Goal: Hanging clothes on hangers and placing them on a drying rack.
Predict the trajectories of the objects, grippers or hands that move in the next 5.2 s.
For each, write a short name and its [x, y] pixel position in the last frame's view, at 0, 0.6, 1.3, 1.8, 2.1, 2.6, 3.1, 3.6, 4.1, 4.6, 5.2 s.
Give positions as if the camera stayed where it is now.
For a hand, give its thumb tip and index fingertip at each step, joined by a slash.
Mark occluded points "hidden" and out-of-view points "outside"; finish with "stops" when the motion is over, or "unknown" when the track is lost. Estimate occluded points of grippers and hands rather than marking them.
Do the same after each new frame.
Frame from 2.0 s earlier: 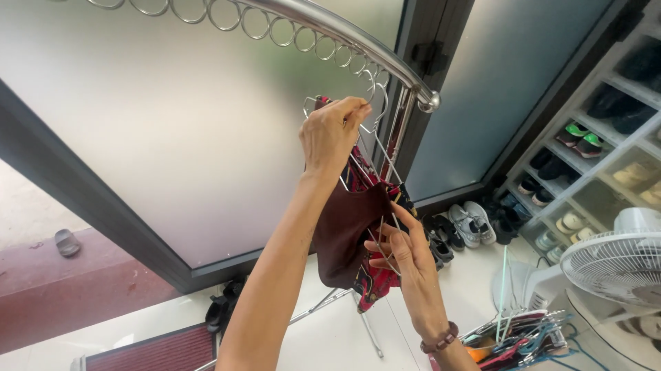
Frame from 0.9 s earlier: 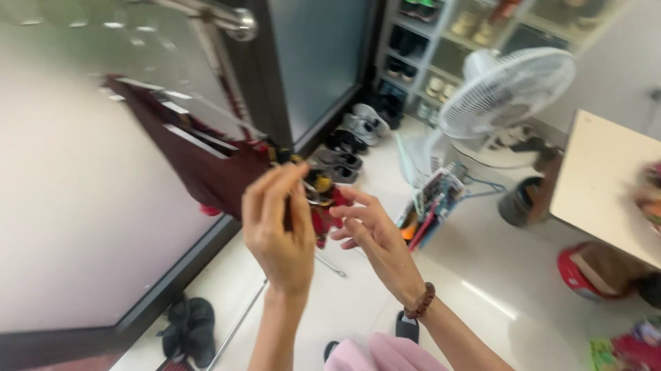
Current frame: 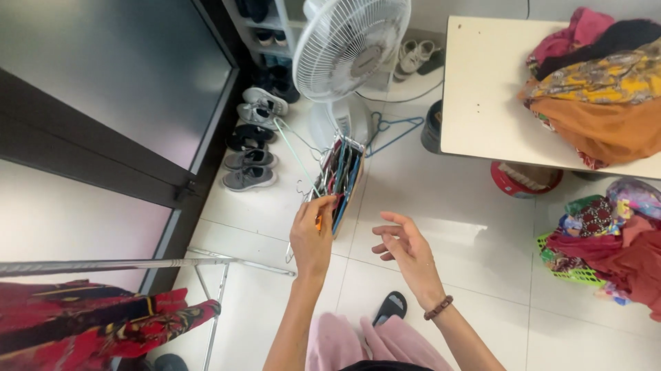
silver wire hanger: hidden hidden hidden [329, 143] [350, 163] [401, 193] [499, 251] [564, 254] [551, 163] [528, 125] [565, 83]
silver wire hanger: hidden hidden [314, 166] [311, 163] [298, 171] [343, 178] [462, 222] [508, 184] [497, 99] [479, 80] [459, 114]
left hand: [329, 206]/[331, 199] [327, 163]/[321, 148] [303, 147]/[306, 145] [302, 137]/[307, 134] [269, 122]/[275, 121] [278, 108]/[279, 111] [453, 139]/[460, 147] [501, 95]/[510, 100] [477, 13]/[484, 15] [471, 6]/[477, 7] [431, 37]/[435, 35]
right hand: [387, 234]/[384, 216] [357, 179]/[355, 170] [360, 179]/[357, 172] [365, 185]/[361, 179] [363, 184]/[366, 172] [387, 197]/[383, 191] [497, 233]/[485, 227] [577, 238]/[553, 236] [560, 166]/[552, 158] [546, 120]/[543, 113] [582, 92]/[591, 79]

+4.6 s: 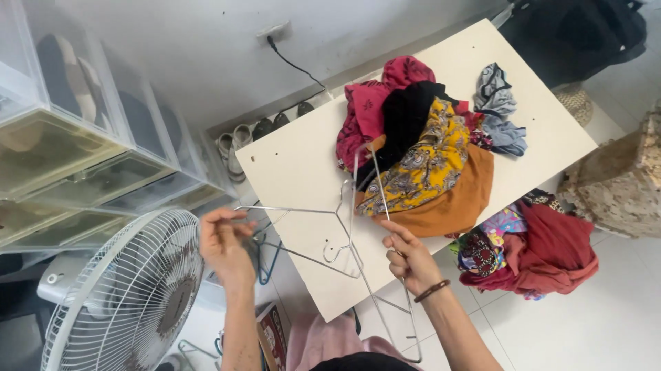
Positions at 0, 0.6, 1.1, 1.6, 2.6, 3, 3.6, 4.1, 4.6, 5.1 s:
silver wire hanger: [382, 250] [384, 209] [397, 222] [418, 215] [464, 183] [527, 176] [542, 177] [545, 163] [537, 171] [534, 178]
silver wire hanger: [305, 235] [314, 236] [321, 226] [310, 236] [332, 222] stops
black top with sparkly lettering: [405, 116] [405, 116] [405, 116] [405, 116] [405, 116] [405, 116] [400, 103] [457, 25] [456, 118] [456, 118]
yellow paisley garment: [426, 160] [426, 160] [426, 160] [426, 160] [426, 160] [426, 160] [426, 160] [475, 89] [391, 123] [391, 123]
left hand: [228, 217]/[236, 214] [223, 212]/[225, 208] [240, 196]/[243, 193] [260, 188]/[261, 181] [428, 177]/[437, 183] [544, 151]/[544, 130] [400, 149]/[390, 127] [469, 83]/[494, 45] [414, 181]/[417, 166] [419, 157]/[421, 143]
right hand: [394, 238]/[385, 225] [404, 212]/[403, 193] [419, 218]/[422, 198] [439, 219]/[441, 202] [433, 219]/[449, 186] [525, 170]/[506, 163] [536, 163]/[526, 159] [539, 152]/[530, 147] [528, 158]/[519, 153] [526, 171]/[516, 167]

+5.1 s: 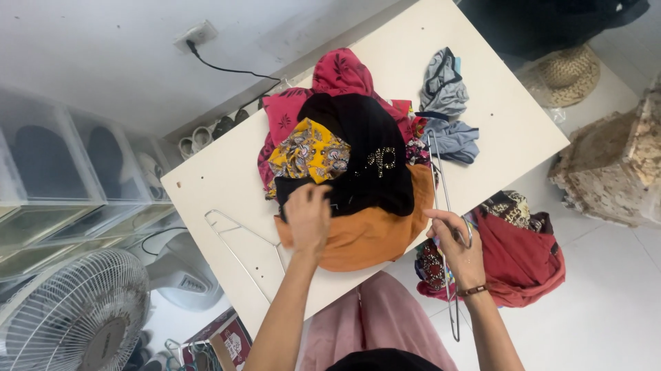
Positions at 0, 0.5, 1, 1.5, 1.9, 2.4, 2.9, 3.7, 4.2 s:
silver wire hanger: [445, 229] [472, 242] [471, 210] [397, 184] [426, 146] [367, 256] [346, 275] [340, 232] [222, 341]
black top with sparkly lettering: [362, 155] [361, 149] [377, 128] [305, 178] [281, 195] [309, 195] [311, 202] [308, 230] [260, 193]
left hand: [324, 200]/[323, 186] [409, 191]/[410, 190] [401, 55]/[382, 43] [184, 150]/[189, 145] [210, 199]/[190, 170] [227, 215]/[223, 190] [260, 210]/[258, 171] [321, 232]/[317, 219] [44, 328]/[49, 283]
right hand: [435, 221]/[427, 213] [457, 242]/[449, 231] [479, 224]/[478, 194] [364, 163]/[375, 157] [388, 146]/[404, 151] [363, 268]/[355, 241] [336, 273]/[329, 250] [378, 209]/[384, 188] [329, 188]/[342, 163]

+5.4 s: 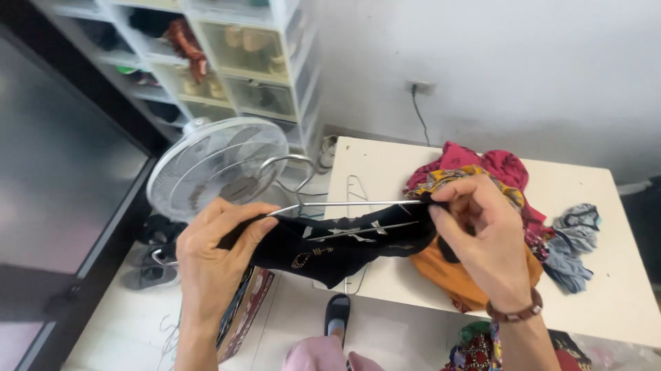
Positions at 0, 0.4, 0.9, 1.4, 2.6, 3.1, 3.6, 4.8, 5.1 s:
silver wire hanger: [310, 222] [205, 352] outside outside outside outside outside hidden hidden
black top with sparkly lettering: [336, 247] outside outside outside outside outside outside hidden hidden
left hand: [275, 221]/[272, 204] [141, 367]/[134, 351] outside outside outside outside unknown
right hand: [436, 215]/[441, 200] [350, 285]/[342, 267] outside outside outside outside outside outside outside

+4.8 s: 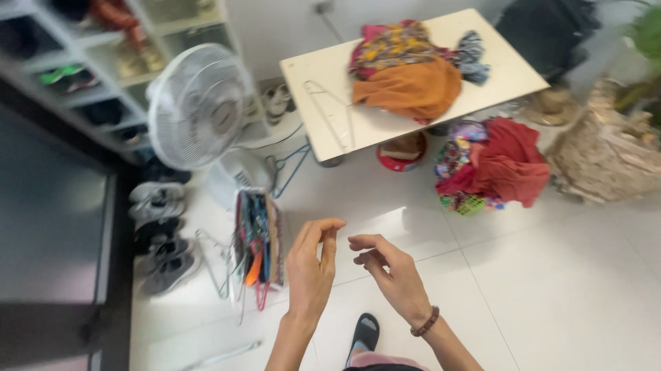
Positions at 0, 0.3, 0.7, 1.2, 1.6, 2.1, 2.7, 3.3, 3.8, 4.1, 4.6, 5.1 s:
silver wire hanger: [333, 113] [333, 113] [333, 113] [333, 113] [333, 113] [333, 113] [333, 113] [333, 113] [333, 113] [333, 113] [333, 113] [305, 115]
yellow paisley garment: [396, 46] [396, 46] [396, 46] [396, 46] [396, 46] [396, 46] [368, 31] [388, 21] [396, 57] stops
orange garment: [411, 90] [411, 90] [411, 90] [411, 90] [411, 90] [380, 110] [366, 61] [358, 50] [366, 68] stops
left hand: [332, 234]/[337, 226] [379, 187]/[386, 178] [379, 113]/[384, 108] [355, 42]/[361, 37] [343, 28]/[346, 24] [351, 27]/[354, 23] [370, 74]/[364, 61] outside/[347, 6] [342, 91]/[339, 94] [351, 88]/[347, 88] [330, 120]/[329, 117] [328, 116]/[326, 110]
right hand: [363, 260]/[353, 242] [410, 210]/[402, 195] [409, 140]/[403, 127] [394, 69]/[393, 59] [399, 45]/[401, 34] [396, 63]/[419, 51] [362, 32]/[363, 41] [393, 58]/[384, 69] [405, 67]/[410, 73] [396, 70]/[401, 68] [400, 100]/[409, 97] [402, 109]/[412, 114]

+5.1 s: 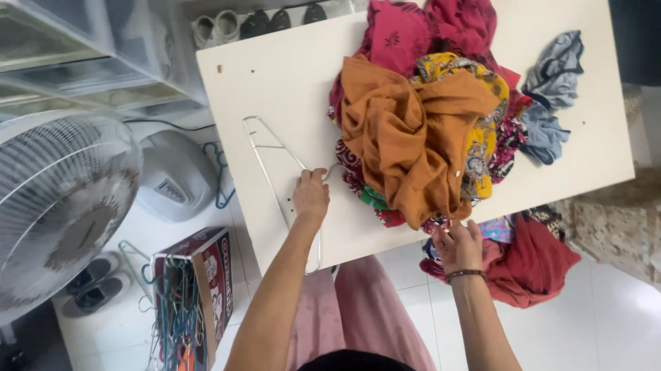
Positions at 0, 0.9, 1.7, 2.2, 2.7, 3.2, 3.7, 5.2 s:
silver wire hanger: [287, 188] [280, 209] [299, 255] [367, 254] [567, 267] outside [541, 174] outside
orange garment: [411, 139] [411, 139] [409, 143] [432, 159] [481, 199] [473, 215] [478, 214] [490, 271]
left hand: [326, 187]/[324, 172] [312, 191]/[308, 185] [308, 223]/[296, 221] [375, 212]/[364, 208] [586, 194]/[564, 180] [651, 205]/[645, 190] [655, 216]/[655, 199] [475, 215]/[495, 193]
right hand: [454, 222]/[467, 218] [485, 212]/[475, 217] [448, 197]/[453, 191] [500, 243]/[498, 238] [544, 246]/[548, 233] [539, 245]/[541, 235] [544, 251]/[546, 241] outside

